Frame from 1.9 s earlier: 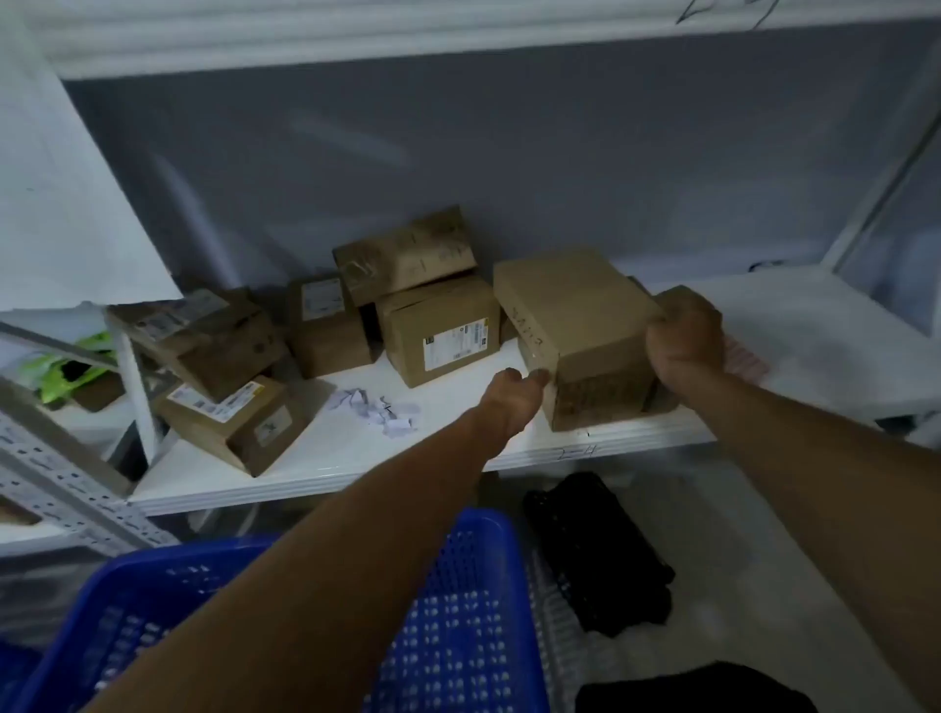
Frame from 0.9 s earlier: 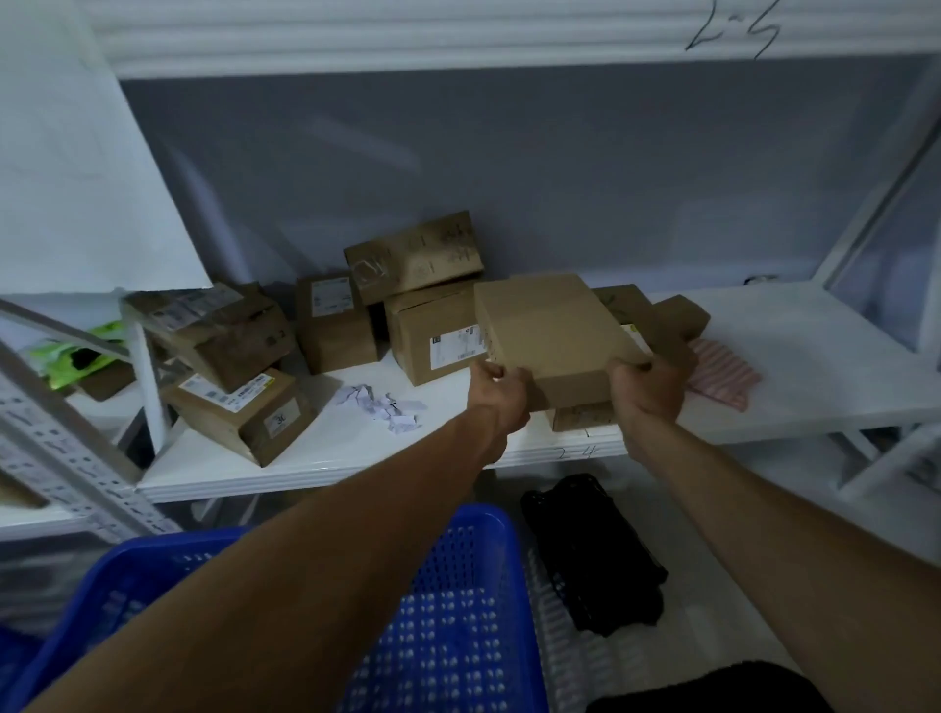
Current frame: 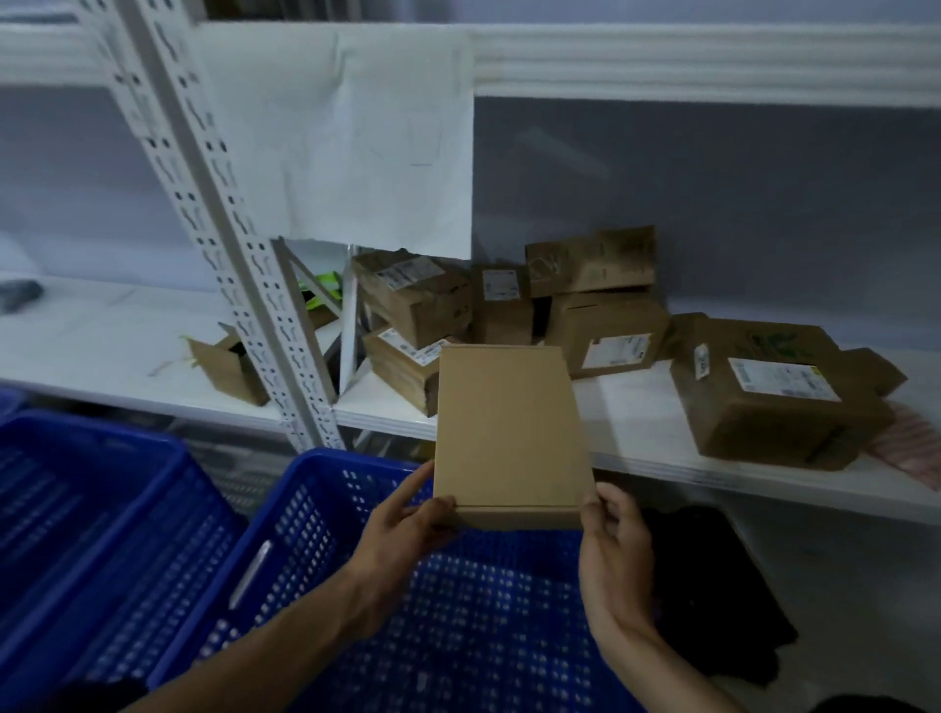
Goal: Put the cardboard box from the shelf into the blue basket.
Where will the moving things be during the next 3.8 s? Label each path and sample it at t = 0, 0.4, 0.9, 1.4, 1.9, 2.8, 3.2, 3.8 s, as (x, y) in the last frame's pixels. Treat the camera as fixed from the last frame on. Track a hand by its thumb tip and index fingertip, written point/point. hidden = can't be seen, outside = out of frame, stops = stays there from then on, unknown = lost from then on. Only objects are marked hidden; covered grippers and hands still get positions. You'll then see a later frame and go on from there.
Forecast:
flat plain cardboard box: (510, 432) (431, 537) (392, 605) (368, 608) (341, 620) (356, 597) (362, 590) (367, 582)
left hand: (445, 501)/(440, 461) (352, 615)/(359, 572) (328, 635)/(325, 626) (354, 644)/(342, 663) (327, 652)/(317, 662) (320, 640)/(314, 648) (343, 589)/(355, 595) (369, 539)/(386, 546)
right hand: (593, 493)/(590, 480) (477, 600)/(475, 607) (422, 671)/(418, 667) (407, 657)/(409, 649) (419, 648)/(412, 649) (411, 627)/(396, 634) (414, 613)/(397, 618) (440, 570)/(422, 575)

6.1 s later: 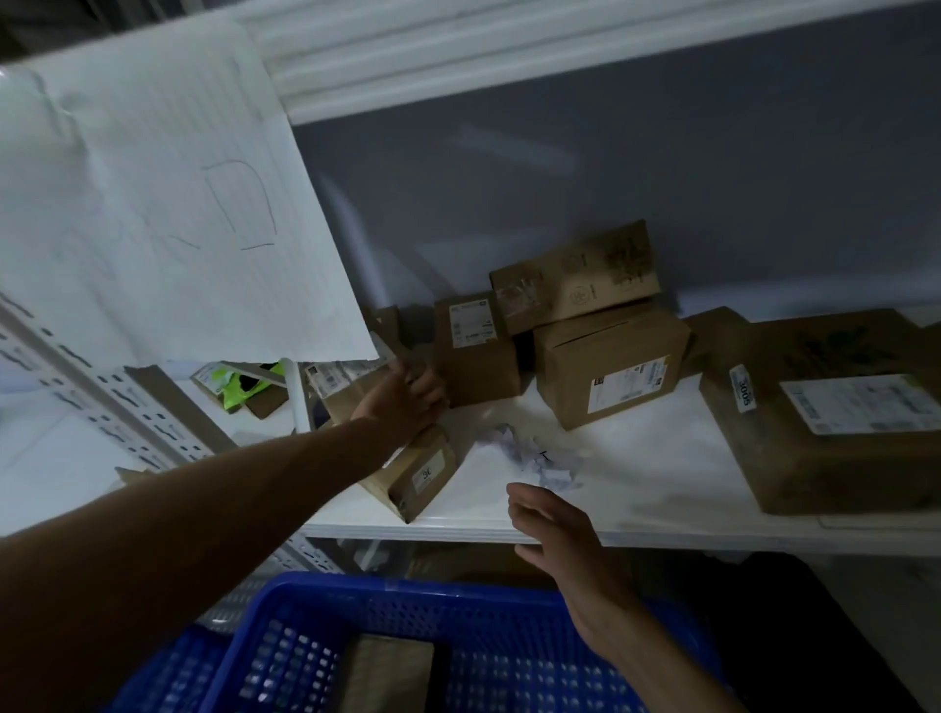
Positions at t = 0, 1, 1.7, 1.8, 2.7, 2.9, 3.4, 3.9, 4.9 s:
taped cardboard box with QR label: (360, 385) (365, 460) (360, 429) (359, 437) outside outside outside outside outside
small taped cardboard box with two labels: (412, 470) (429, 573) (426, 525) (427, 534) (344, 574) (399, 694) outside stops
left hand: (378, 424)/(444, 397) (399, 532)/(478, 497) (405, 498)/(466, 456) (410, 513)/(470, 469) outside outside outside outside outside
right hand: (511, 509)/(501, 484) (477, 563)/(470, 554) (430, 558)/(418, 553) (444, 538)/(428, 526) outside/(428, 671) outside outside outside outside

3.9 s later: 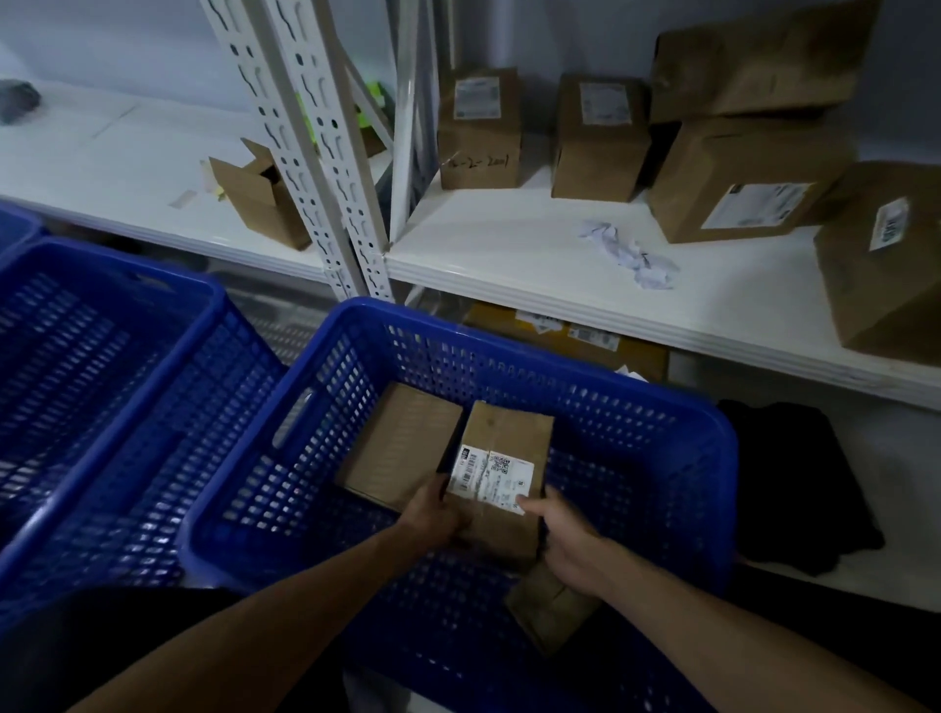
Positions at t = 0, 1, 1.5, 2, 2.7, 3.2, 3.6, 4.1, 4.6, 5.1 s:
taped cardboard box with QR label: (500, 478) (512, 532) (508, 519) stops
large cardboard box with green logo: (887, 265) (887, 265) (887, 265) (887, 265) (887, 265) (926, 275) (888, 290) (641, 259) (396, 341) (396, 400)
left hand: (466, 515)/(463, 487) (485, 572)/(478, 562) (400, 526)/(397, 534) (791, 292)/(797, 315) outside outside/(922, 263) outside/(898, 266) (642, 264)/(594, 246) (269, 397)/(255, 380) (285, 440)/(267, 434)
right hand: (505, 501)/(520, 487) (564, 484)/(555, 477) (746, 370)/(709, 364) outside outside outside outside (764, 339)/(774, 320) (419, 424)/(450, 399) (395, 462)/(427, 445)

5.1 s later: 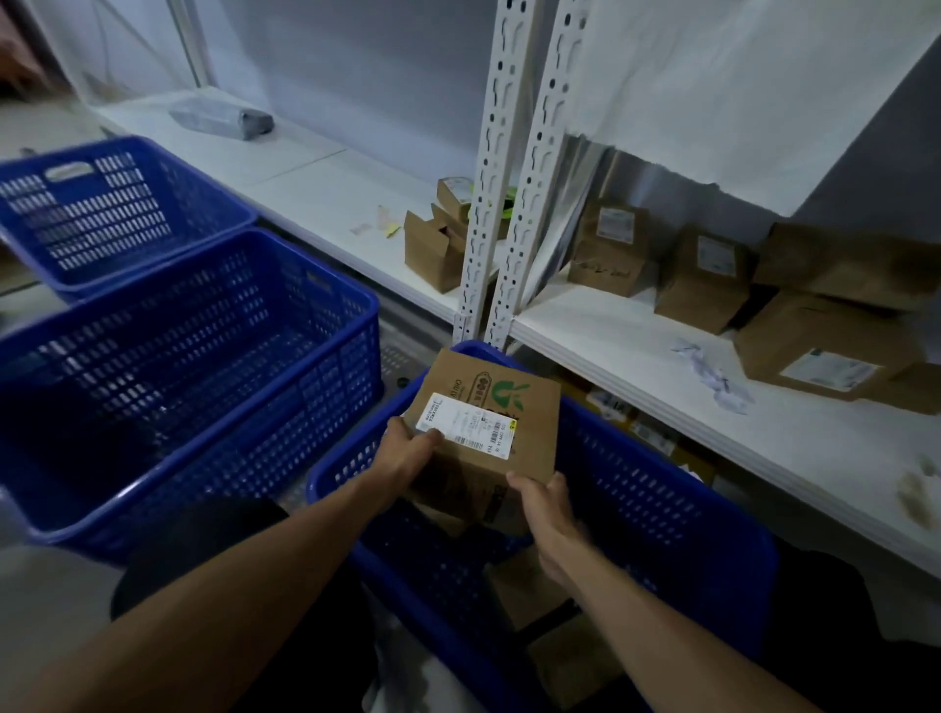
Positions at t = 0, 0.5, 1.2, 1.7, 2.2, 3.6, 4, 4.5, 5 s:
large cardboard box with green logo: (478, 434) (474, 473) (466, 459) (460, 460) (455, 441) stops
tiny cardboard box with white label: outside outside outside outside outside outside outside (893, 431) (733, 394)
left hand: (435, 429)/(412, 422) (443, 439)/(425, 433) (464, 447)/(461, 454) (533, 397)/(535, 408) (741, 391)/(727, 396) (837, 515)/(860, 519) (834, 495)/(873, 504) (811, 459)/(854, 467) (644, 434)/(667, 443)
right hand: (514, 474)/(533, 470) (484, 494)/(511, 502) (482, 460)/(472, 462) (566, 389)/(566, 394) (827, 397)/(815, 404) outside outside (889, 433)/(933, 409) (750, 405)/(783, 367)

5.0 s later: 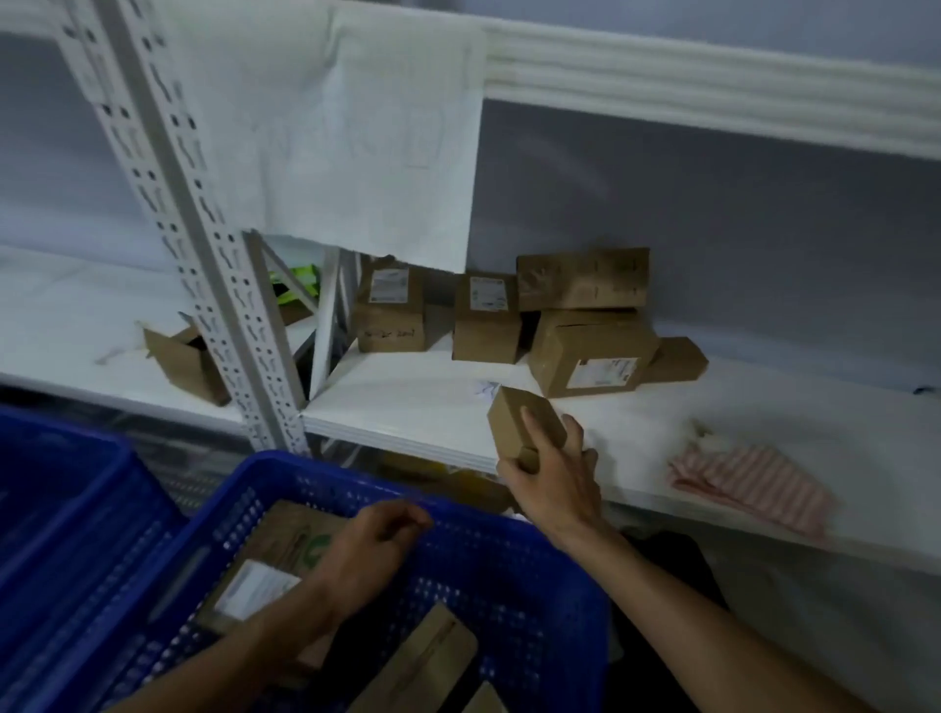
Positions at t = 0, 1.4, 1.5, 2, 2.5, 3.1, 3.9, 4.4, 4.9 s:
tiny cardboard box with white label: (526, 426) (400, 567) (401, 565) (403, 557) (396, 573) (397, 596) (399, 636) (388, 644) (373, 654)
left hand: (407, 531)/(430, 533) (400, 573)/(386, 549) (404, 569)/(380, 543) (416, 573)/(376, 548) (409, 603)/(368, 572) (402, 642)/(381, 578) (397, 665)/(393, 611) unknown
right hand: (501, 459)/(525, 406) (405, 586)/(411, 562) (409, 588)/(418, 563) (418, 588)/(428, 554) (419, 601)/(411, 572) (418, 580)/(414, 573) (412, 598)/(400, 595) (407, 585)/(398, 582) (509, 477)/(510, 457)

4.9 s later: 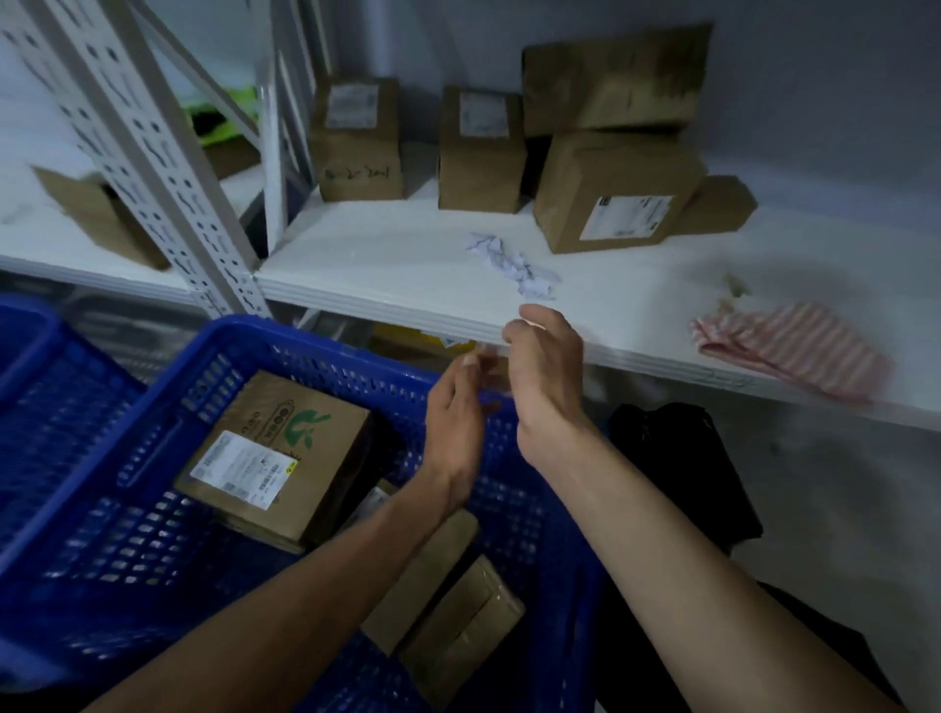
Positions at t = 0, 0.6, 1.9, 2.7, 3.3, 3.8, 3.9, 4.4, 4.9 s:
cardboard box with white and yellow label: (616, 191) (616, 191) (635, 224) (594, 228) (352, 326) (346, 365) (348, 350) (348, 334) (343, 337)
left hand: (481, 376)/(507, 375) (578, 234)/(564, 223) (634, 245)/(613, 176) (596, 242)/(551, 193) (312, 370)/(284, 381) (296, 417)/(279, 423) (297, 398)/(273, 400) (277, 357)/(281, 353) (259, 351)/(284, 362)
right hand: (510, 332)/(512, 308) (702, 200)/(704, 189) (700, 200)/(696, 190) (662, 236)/(644, 239) (430, 318)/(423, 260) (404, 359)/(401, 313) (400, 351)/(394, 314) (371, 329)/(360, 321) (350, 319)/(338, 322)

